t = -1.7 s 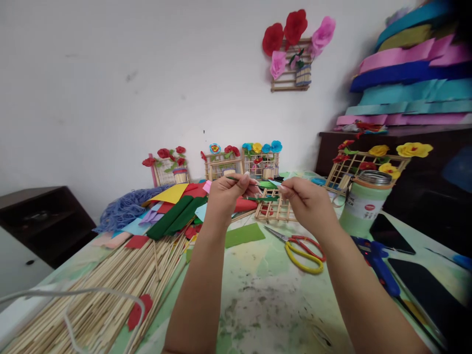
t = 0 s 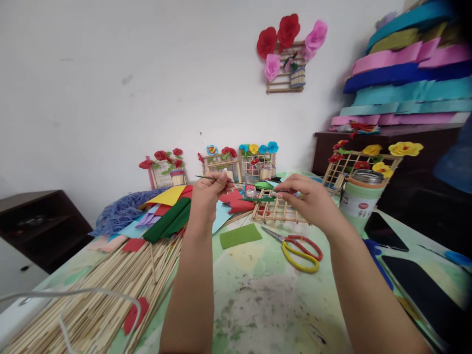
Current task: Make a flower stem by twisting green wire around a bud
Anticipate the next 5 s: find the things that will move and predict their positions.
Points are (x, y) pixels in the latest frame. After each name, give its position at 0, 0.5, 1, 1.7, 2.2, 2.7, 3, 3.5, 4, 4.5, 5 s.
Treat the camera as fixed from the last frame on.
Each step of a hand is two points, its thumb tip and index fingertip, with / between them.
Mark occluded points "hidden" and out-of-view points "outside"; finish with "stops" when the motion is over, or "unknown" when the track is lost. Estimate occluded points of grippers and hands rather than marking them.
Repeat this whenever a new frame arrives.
thin green wire flower stem: (237, 183) (242, 184) (238, 186) (244, 187) (245, 189) (243, 187) (242, 189) (238, 189) (237, 188) (241, 190) (243, 190)
left hand: (232, 171)/(228, 179) (248, 176)/(244, 186) (241, 173)/(238, 184) (250, 177)/(246, 187) (250, 178)/(246, 187) (245, 175)/(243, 186) (246, 178)/(242, 187) (239, 175)/(235, 186) (239, 175)/(235, 186) (243, 177)/(240, 186) (249, 179)/(244, 188)
right hand: (280, 192)/(275, 193) (262, 199)/(255, 191) (266, 198)/(266, 201) (264, 198)/(258, 195) (264, 200)/(258, 199) (265, 195)/(264, 199) (261, 200)/(255, 200) (267, 200)/(267, 205) (266, 200)/(264, 200) (263, 204)/(265, 199) (264, 199)/(261, 201)

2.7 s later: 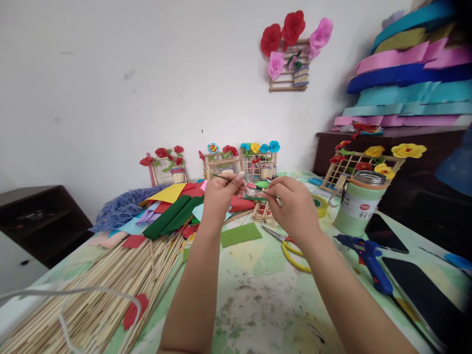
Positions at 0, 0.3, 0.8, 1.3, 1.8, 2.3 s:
right hand: (267, 194)/(266, 198) (263, 199)/(256, 199) (269, 199)/(268, 204) (268, 199)/(265, 200) (265, 203)/(266, 198) (266, 198)/(262, 200)

